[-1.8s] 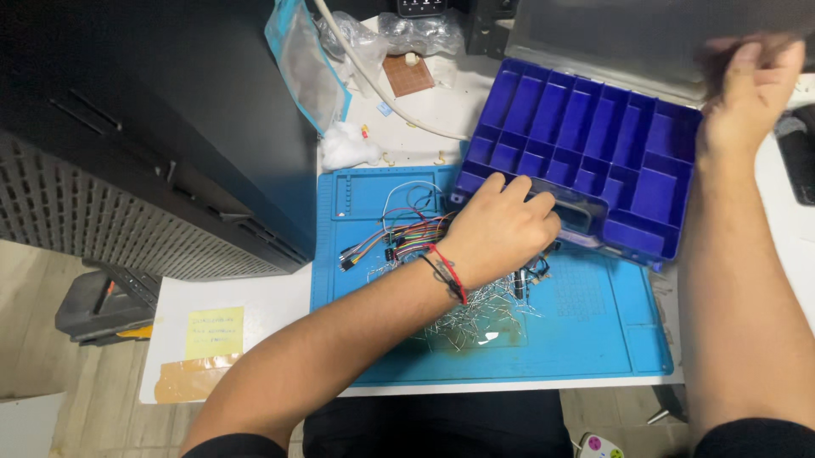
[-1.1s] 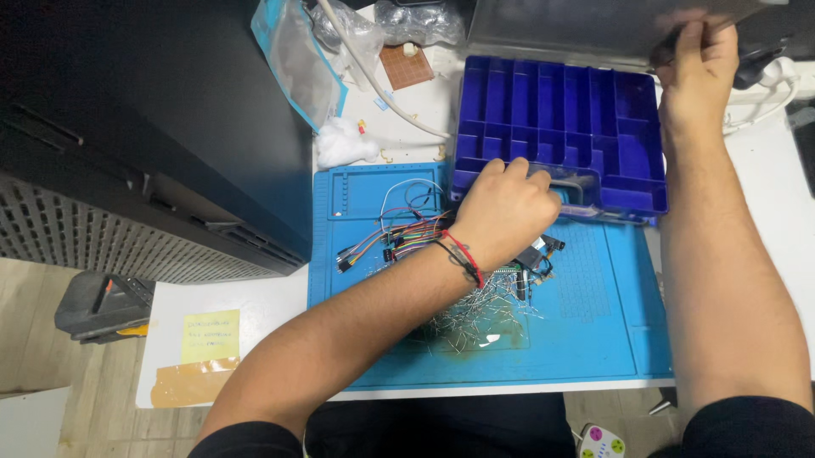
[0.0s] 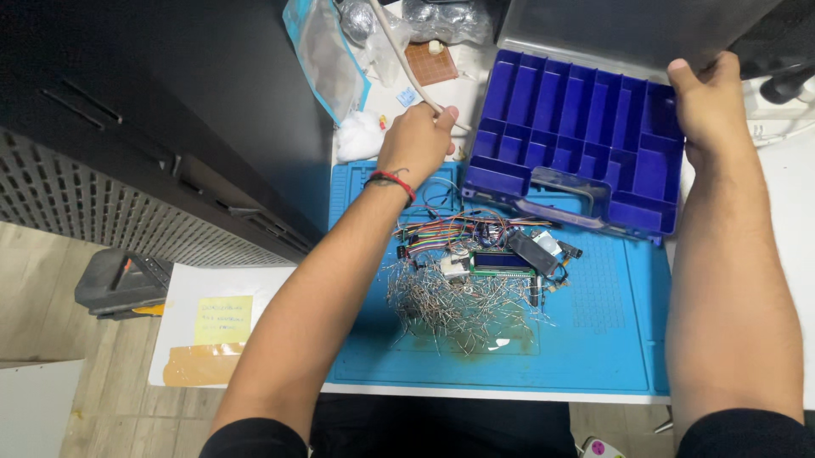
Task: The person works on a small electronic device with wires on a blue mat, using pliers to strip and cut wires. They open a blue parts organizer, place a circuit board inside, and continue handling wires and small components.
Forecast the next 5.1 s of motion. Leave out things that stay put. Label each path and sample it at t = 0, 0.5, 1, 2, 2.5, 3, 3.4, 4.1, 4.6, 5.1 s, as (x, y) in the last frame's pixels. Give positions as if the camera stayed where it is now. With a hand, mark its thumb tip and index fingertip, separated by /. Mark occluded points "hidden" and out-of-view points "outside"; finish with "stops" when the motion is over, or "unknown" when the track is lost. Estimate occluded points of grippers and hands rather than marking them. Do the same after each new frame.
white power cable: (427, 99) (416, 79) (423, 91) stops
bundle of colored jumper wires: (439, 233) (439, 233) (439, 233) (439, 233) (454, 237) (456, 246) stops
left hand: (455, 110)/(445, 129) (428, 76)/(444, 82) (460, 107)/(447, 119) (460, 251)/(454, 227) (472, 254)/(457, 257) (494, 206)/(497, 192) (491, 202)/(481, 192) stops
right hand: (679, 61)/(695, 53) (681, 55)/(673, 58) (673, 47)/(655, 63) (576, 241)/(579, 209) (513, 287)/(523, 238) (485, 309)/(507, 241) (473, 304)/(496, 227) (470, 281)/(496, 224) (478, 289)/(502, 227) (463, 293)/(490, 229)

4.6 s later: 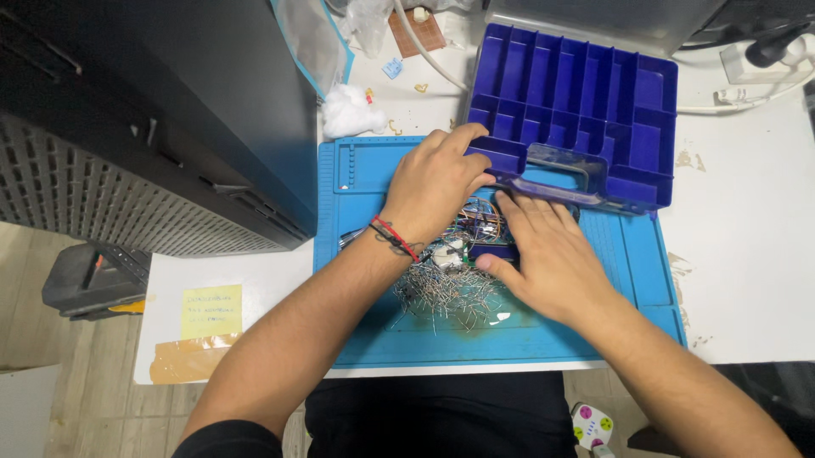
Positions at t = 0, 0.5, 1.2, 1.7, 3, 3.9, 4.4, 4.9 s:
black pin header strip: hidden hidden hidden hidden hidden (568, 193) (496, 202) (504, 210)
left hand: (490, 176)/(483, 165) (490, 179)/(483, 167) (487, 167)/(479, 154) (437, 168)/(433, 159) (463, 181)/(472, 158) (496, 218)/(485, 209) (494, 214)/(496, 187) (495, 212)/(501, 195)
right hand: (478, 265)/(498, 201) (463, 270)/(487, 203) (470, 265)/(489, 211) (475, 221)/(486, 190) (622, 203)/(644, 148) (572, 218)/(562, 201) (498, 207)/(497, 217) (511, 215)/(534, 201)

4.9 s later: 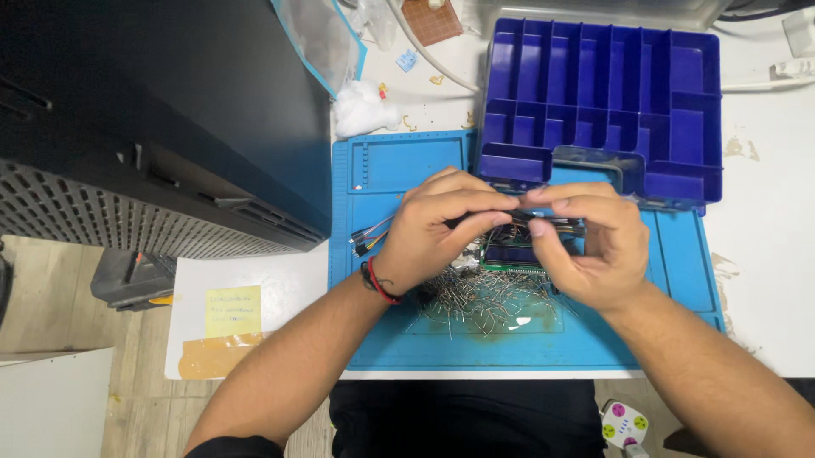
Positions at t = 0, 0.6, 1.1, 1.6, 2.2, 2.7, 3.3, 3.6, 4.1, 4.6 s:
green LCD circuit board: (511, 257) (511, 257) (511, 257) (511, 252) (520, 217) (501, 203) (499, 224) (529, 85) (499, 62) (502, 66)
black pin header strip: (522, 212) (521, 168) (506, 168) stops
left hand: (509, 217)/(516, 199) (455, 166)/(464, 141) (475, 202)/(470, 194) (492, 206)/(475, 210) (510, 240)/(501, 208) (480, 190)/(484, 193) (472, 195)/(483, 196) (418, 162)/(436, 158) (385, 150)/(405, 153) (405, 160)/(421, 166)
right hand: (528, 220)/(553, 206) (538, 172)/(532, 165) (530, 234)/(539, 229) (517, 274)/(515, 250) (532, 222)/(529, 209) (522, 248)/(522, 187) (506, 271)/(513, 213) (529, 132)/(537, 74) (491, 93)/(502, 47) (499, 197)/(493, 184)

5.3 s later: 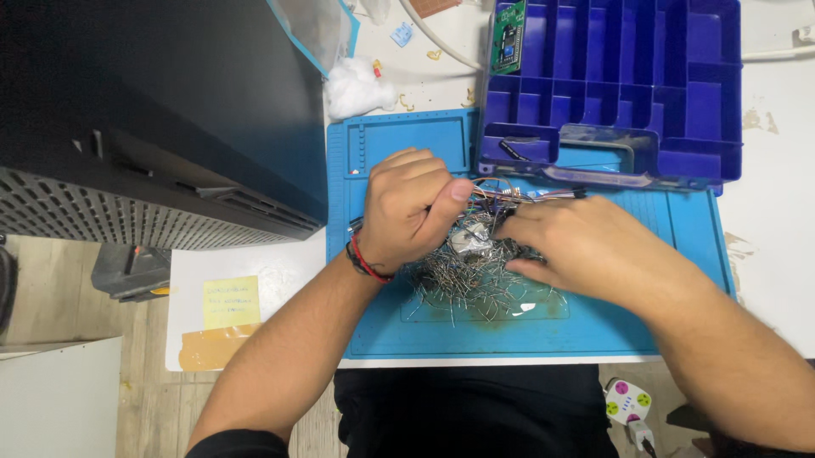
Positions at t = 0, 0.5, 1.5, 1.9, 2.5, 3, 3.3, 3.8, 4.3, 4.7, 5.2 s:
thin metal wire lead: hidden (507, 236) (521, 201) (520, 198) (520, 197) (518, 202) stops
left hand: (467, 181)/(440, 212) (491, 211)/(479, 210) (522, 228)/(510, 202) (507, 204)/(512, 193) (504, 199)/(506, 194) (504, 207)/(505, 209) (500, 200)/(496, 201) (505, 208)/(506, 207) (504, 206)/(505, 204) (504, 202)/(504, 201) (504, 199)/(504, 197)
right hand: (512, 267)/(512, 245) (515, 247)/(509, 239) (531, 199)/(535, 197) (517, 205)/(542, 191) (514, 200)/(531, 193) (523, 199)/(528, 195) (539, 197)/(535, 198) (523, 208)/(530, 203) (519, 201)/(529, 197) (521, 206)/(526, 208) (521, 205)/(526, 206)

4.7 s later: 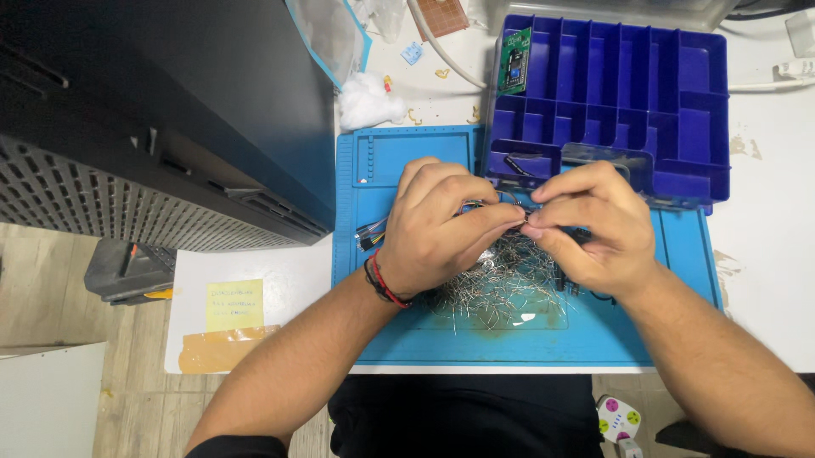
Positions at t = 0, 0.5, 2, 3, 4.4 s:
thin metal wire lead: (526, 219) (524, 216) (524, 189) hidden (616, 103)
left hand: (514, 213)/(515, 212) (515, 210)/(515, 209) (497, 188)/(496, 189) (490, 204)/(496, 201) (520, 223)/(510, 220)
right hand: (529, 218)/(534, 220) (529, 217)/(533, 218) (554, 183)/(560, 188) (662, 102)/(665, 58) (532, 215)/(534, 207)

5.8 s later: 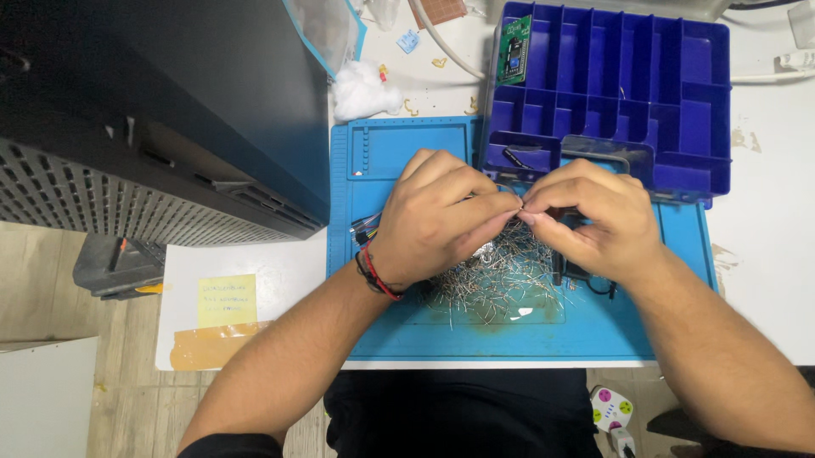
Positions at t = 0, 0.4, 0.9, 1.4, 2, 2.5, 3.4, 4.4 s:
thin metal wire lead: (522, 209) (523, 208) (522, 214) (525, 204) (537, 208) (525, 208) (541, 223) (520, 208)
left hand: (515, 207)/(513, 206) (513, 206)/(511, 206) (520, 215)/(513, 211) (518, 209)/(524, 194) (520, 207)/(524, 199) (515, 210)/(520, 204) (518, 218)/(532, 212) (520, 212)/(528, 199)
right hand: (521, 214)/(530, 211) (520, 210)/(534, 211) (519, 215)/(531, 209) (530, 196)/(537, 197) (529, 200)/(531, 199) (526, 201)/(532, 202) (521, 217)/(530, 216) (527, 202)/(534, 201)

